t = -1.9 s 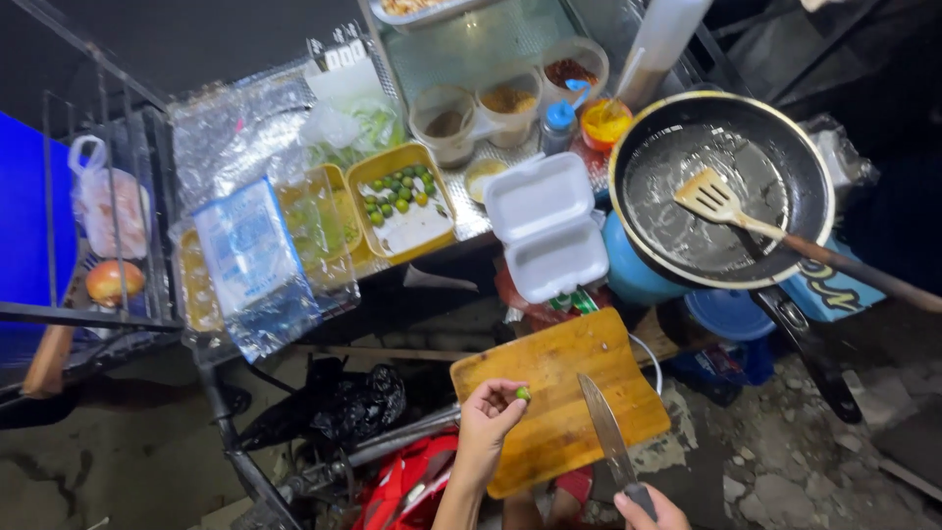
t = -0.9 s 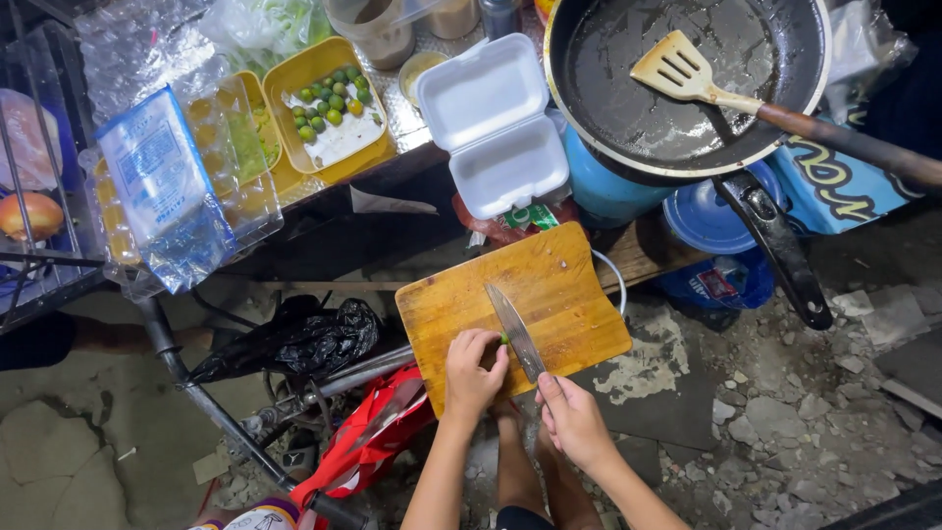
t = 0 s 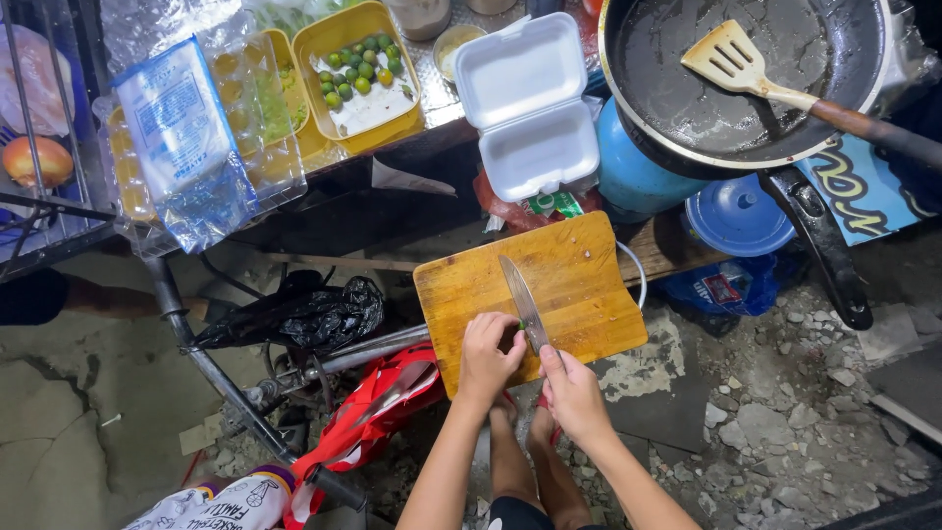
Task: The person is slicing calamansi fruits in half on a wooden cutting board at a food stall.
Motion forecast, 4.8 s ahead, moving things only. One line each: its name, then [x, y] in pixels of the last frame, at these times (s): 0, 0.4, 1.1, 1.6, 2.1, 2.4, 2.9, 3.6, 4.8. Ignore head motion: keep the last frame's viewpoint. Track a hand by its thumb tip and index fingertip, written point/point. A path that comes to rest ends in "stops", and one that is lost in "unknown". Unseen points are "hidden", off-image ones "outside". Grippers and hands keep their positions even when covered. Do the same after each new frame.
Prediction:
cleaver knife with dark handle: [528, 317] [541, 344] [527, 316] [523, 308] [523, 307] [536, 344] [528, 333] [550, 329] [549, 332]
right hand: [546, 348]/[544, 382] [559, 379]/[555, 413] [546, 348]/[544, 383] [540, 341]/[540, 375] [542, 339]/[535, 374] [554, 377]/[552, 414] [547, 368]/[547, 403] [574, 357]/[561, 389] [571, 367]/[562, 398]

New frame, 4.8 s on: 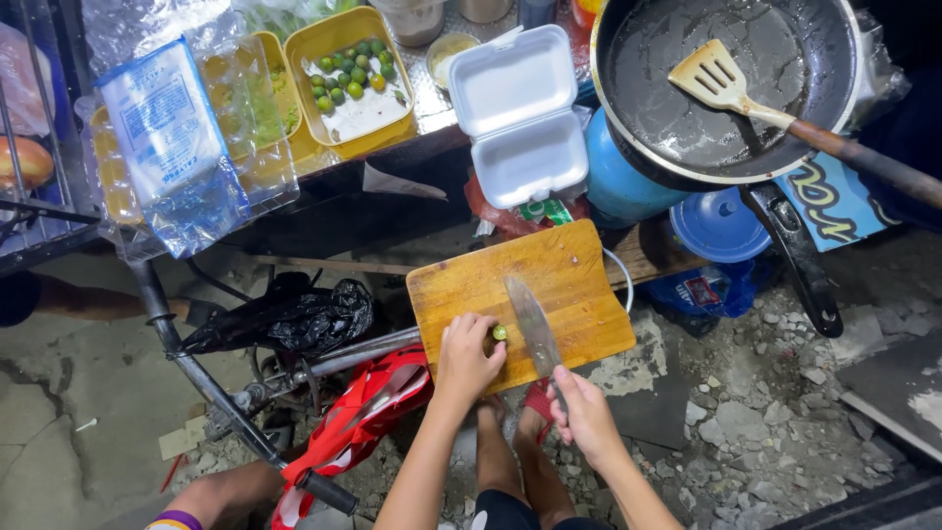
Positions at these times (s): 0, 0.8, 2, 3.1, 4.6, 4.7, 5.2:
cleaver knife with dark handle: [537, 336] [563, 336] hidden hidden [711, 399] [746, 383] [716, 437]
small green calamansi: [499, 334] [486, 321] hidden [457, 317] [603, 348] [600, 344] [550, 343]
wooden cutting board: [520, 311] [520, 311] [520, 311] [520, 311] [678, 377] [674, 369] [624, 364]
left hand: [500, 344]/[496, 325] [485, 326]/[479, 314] [386, 115]/[384, 105] [457, 322]/[450, 313] [625, 358]/[618, 353] [617, 352]/[611, 345] [565, 351]/[557, 344]
right hand: [559, 369]/[551, 400] [585, 362]/[579, 399] unknown

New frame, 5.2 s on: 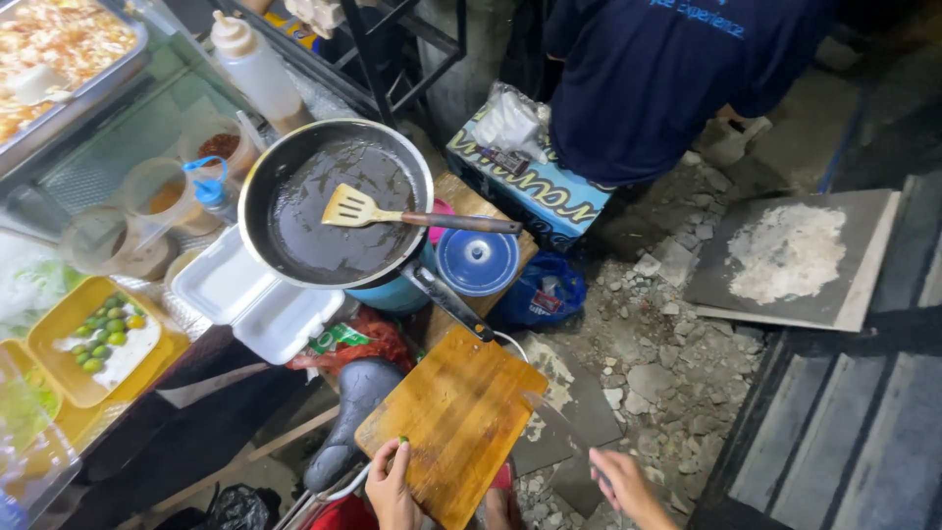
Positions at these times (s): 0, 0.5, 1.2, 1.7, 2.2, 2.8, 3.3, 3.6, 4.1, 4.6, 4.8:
cleaver knife with dark handle: [567, 431] [484, 431] [347, 428] [370, 420] [362, 426] [372, 430] [368, 431] [362, 428] [359, 426] [359, 426] hidden
small green calamansi: [403, 440] [314, 465] [297, 464] [229, 473] [169, 344] [351, 384] [346, 381] [348, 383] [348, 383] [348, 383] hidden
yellow plastic tub of calamansi: [96, 340] [96, 340] [96, 340] [96, 340] [96, 340] [96, 340] [96, 340] [96, 340] [105, 348] [201, 412] [250, 467]
wooden cutting board: [452, 424] [377, 429] [337, 427] [325, 430] stops
left hand: [405, 443]/[398, 441] [316, 469]/[310, 463] [305, 466]/[294, 461] [237, 470]/[229, 474] [182, 344]/[170, 345] [357, 386]/[347, 386] [352, 383]/[339, 374] [162, 374]/[187, 378] [150, 373]/[164, 378] [259, 463]/[240, 456] [308, 516]/[291, 488]
right hand: [594, 448]/[595, 476] [517, 450]/[523, 480] [379, 457]/[407, 446] [405, 451]/[429, 438] [401, 453]/[423, 439] [401, 463]/[421, 448] [399, 460]/[420, 446] [409, 457]/[431, 441] [412, 446]/[431, 418] [377, 442]/[387, 429] [316, 464]/[338, 428]

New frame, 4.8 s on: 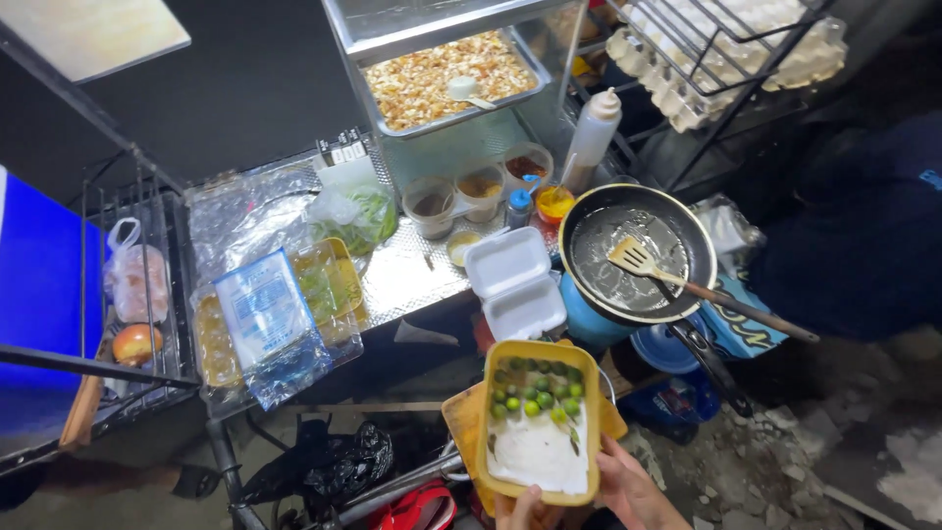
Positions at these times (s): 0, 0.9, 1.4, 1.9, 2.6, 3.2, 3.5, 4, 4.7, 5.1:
yellow plastic tub of calamansi: [540, 421] [551, 460] [577, 469] [590, 462] [574, 460] [556, 460] [561, 478] [567, 477] [572, 482] [565, 480]
left hand: [533, 482]/[505, 452] [557, 511]/[547, 496] [556, 451]/[548, 426] [595, 433]/[573, 399] [569, 443]/[557, 402] [542, 438]/[551, 419] [545, 445]/[557, 433] [555, 449]/[561, 425] [542, 427]/[540, 423] [555, 470]/[550, 454]
right hand: [593, 445]/[582, 425] [601, 494]/[594, 456] [624, 497]/[608, 461] [635, 492]/[614, 458] [622, 483]/[599, 446] [611, 486]/[587, 452] [612, 491]/[593, 460] [616, 493]/[595, 460] [625, 497]/[599, 457] [613, 497]/[592, 460]

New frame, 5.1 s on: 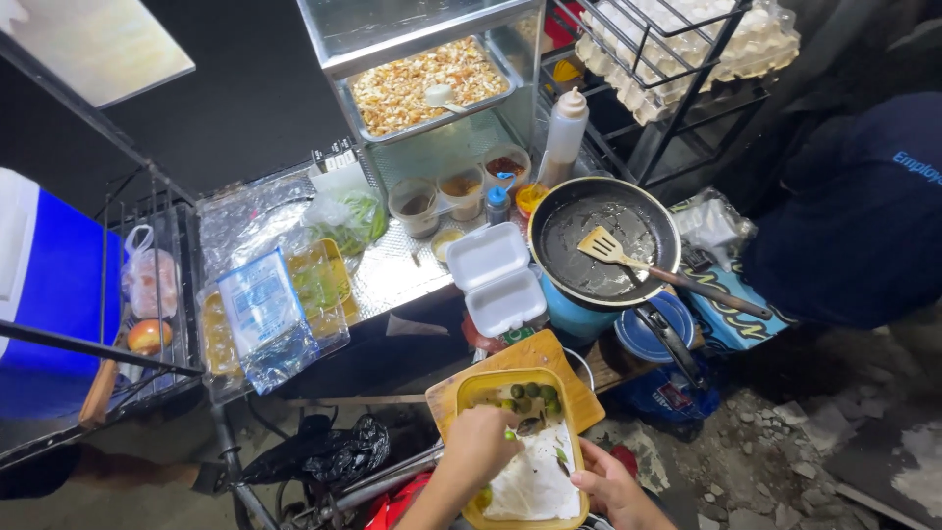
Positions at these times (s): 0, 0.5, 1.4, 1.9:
yellow plastic tub of calamansi: [521, 449] [519, 442] [582, 463] [649, 484]
handful of green calamansi: hidden hidden [548, 428] [631, 444]
left hand: [520, 444]/[517, 430] [492, 436]/[501, 438] [568, 415]/[571, 408] [630, 433]/[651, 428]
right hand: [571, 467]/[561, 437] [568, 455]/[562, 436] [639, 485]/[619, 470] [711, 509]/[688, 495]

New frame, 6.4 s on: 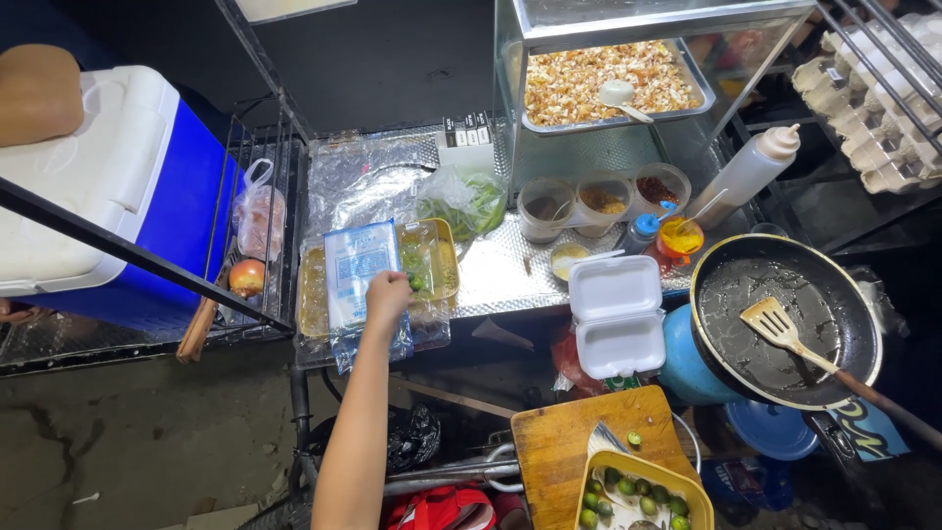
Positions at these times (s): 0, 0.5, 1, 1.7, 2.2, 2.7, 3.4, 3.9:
yellow plastic tub of calamansi: hidden hidden [614, 509] [588, 513] [593, 493] [597, 477] outside [609, 529]
left hand: [403, 285]/[406, 280] [407, 304]/[409, 298] [579, 501]/[586, 493] [562, 509]/[551, 491] outside/[548, 507] outside outside outside

